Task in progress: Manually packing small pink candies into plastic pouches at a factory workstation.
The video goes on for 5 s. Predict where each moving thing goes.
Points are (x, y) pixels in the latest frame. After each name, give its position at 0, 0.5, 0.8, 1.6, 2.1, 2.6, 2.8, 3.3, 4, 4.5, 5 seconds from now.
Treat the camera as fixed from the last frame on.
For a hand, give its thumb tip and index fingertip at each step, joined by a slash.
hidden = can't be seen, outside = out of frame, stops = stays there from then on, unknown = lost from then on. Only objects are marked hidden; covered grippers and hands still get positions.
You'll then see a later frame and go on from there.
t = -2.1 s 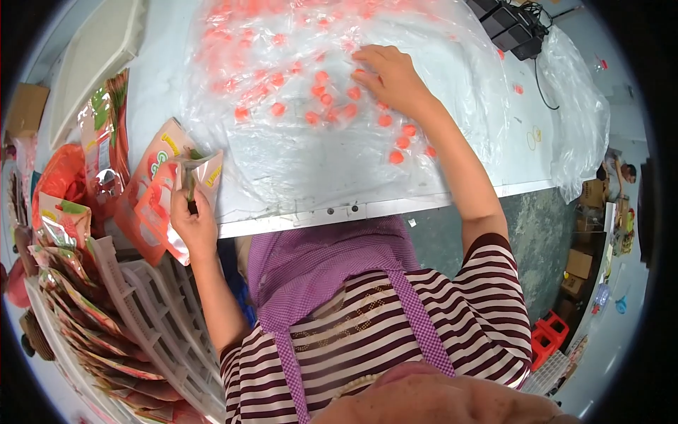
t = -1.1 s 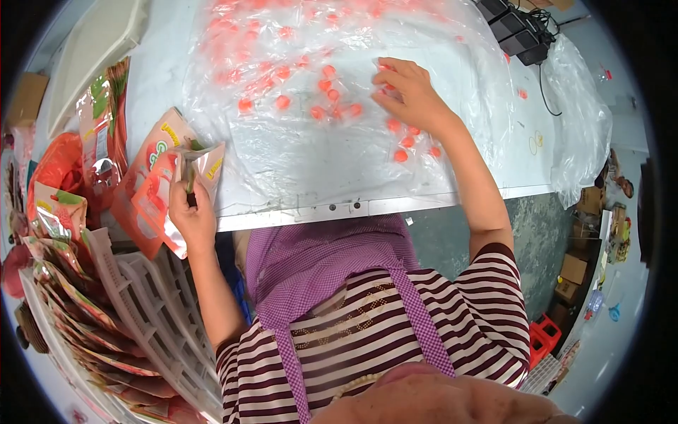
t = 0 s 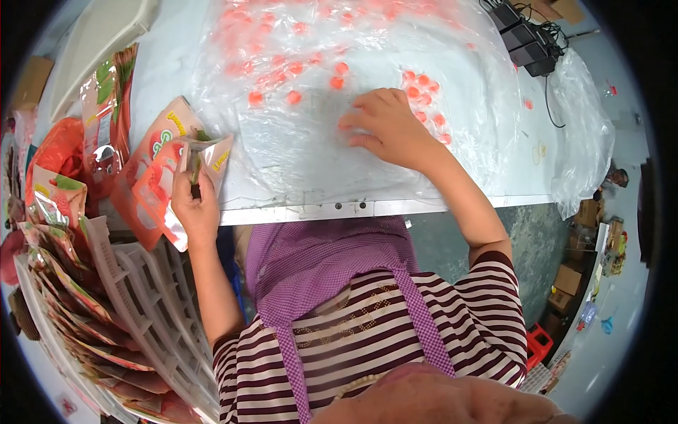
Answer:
pink printed candy pouch: (180, 185) (180, 185) (179, 184) (180, 183) (179, 182) (250, 185) (275, 161) (282, 156) (297, 150) (302, 149) (302, 162)
handful of wrapped pink candies: hidden hidden hidden hidden hidden (389, 127) (385, 129) (393, 129) (408, 109) (389, 121) (355, 154)
left hand: (198, 173)/(197, 176) (200, 171)/(199, 178) (203, 170)/(200, 172) (206, 168)/(203, 168) (203, 169)/(200, 167) (259, 202)/(248, 192) (321, 182)/(315, 167) (329, 159)/(327, 145) (337, 157)/(340, 143) (341, 158)/(345, 145) (328, 177)/(329, 169)
right hand: (354, 139)/(344, 122) (355, 118)/(349, 100) (388, 130)/(379, 103) (356, 84)/(346, 69) (373, 152)/(373, 121) (379, 144)/(383, 95) (370, 147)/(374, 102) (383, 128)/(387, 117) (425, 82)/(406, 85) (401, 113)/(390, 85) (364, 185)/(350, 151)

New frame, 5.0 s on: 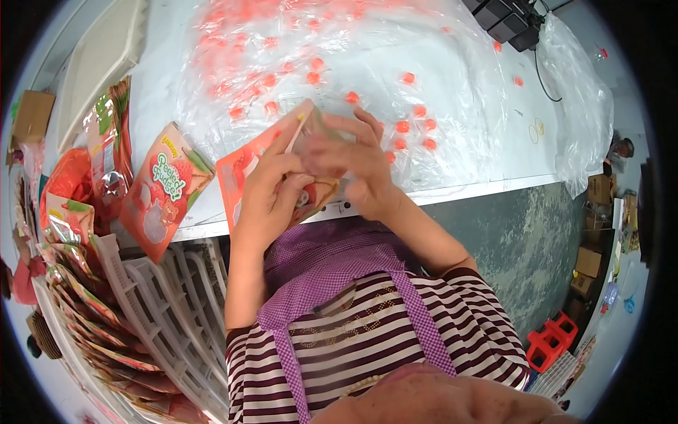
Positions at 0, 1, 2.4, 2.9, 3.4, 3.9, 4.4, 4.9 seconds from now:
pink printed candy pouch: (278, 170) (286, 193) (299, 163) (297, 174) (299, 173) (300, 171) (305, 170) (298, 177)
bunch of wrapped pink candies: (396, 138) (360, 134) (360, 130) (336, 156) hidden hidden hidden hidden
few wrapped pink candies: (429, 135) (429, 135) (429, 135) (429, 135) (430, 133) (439, 98) (387, 120) (381, 131)
left hand: (305, 181)/(303, 173) (272, 202)/(265, 198) (337, 158)/(337, 153) (316, 172)/(318, 173) (295, 170)/(292, 169) (295, 168)/(293, 167) (300, 169)/(299, 168) (317, 171)/(322, 169)
right hand: (331, 183)/(319, 153) (340, 173)/(333, 135) (382, 121)/(361, 104) (354, 194)/(324, 156) (413, 134)/(422, 113) (427, 97)/(434, 92) (384, 121)/(379, 105) (379, 135)/(377, 124)

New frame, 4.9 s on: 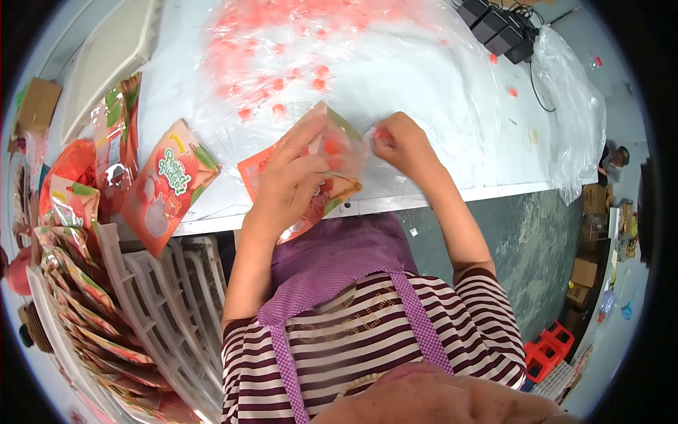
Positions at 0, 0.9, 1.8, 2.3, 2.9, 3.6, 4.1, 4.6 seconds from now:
pink printed candy pouch: (302, 175) (296, 200) (282, 243) (268, 199) (255, 215) (263, 265) (271, 269) (260, 279)
left hand: (320, 171)/(325, 169) (315, 191)/(312, 186) (264, 273)/(274, 266) (220, 279)/(188, 210) (228, 243)/(214, 231) (270, 272)/(252, 265) (284, 281)/(265, 275) (258, 295)/(239, 287)
right hand: (378, 141)/(377, 131) (331, 221)/(313, 185) (336, 265)/(316, 226) (306, 179)/(308, 163) (293, 174)/(296, 171) (294, 233)/(287, 238) (302, 254)/(290, 255) (315, 254)/(292, 262)

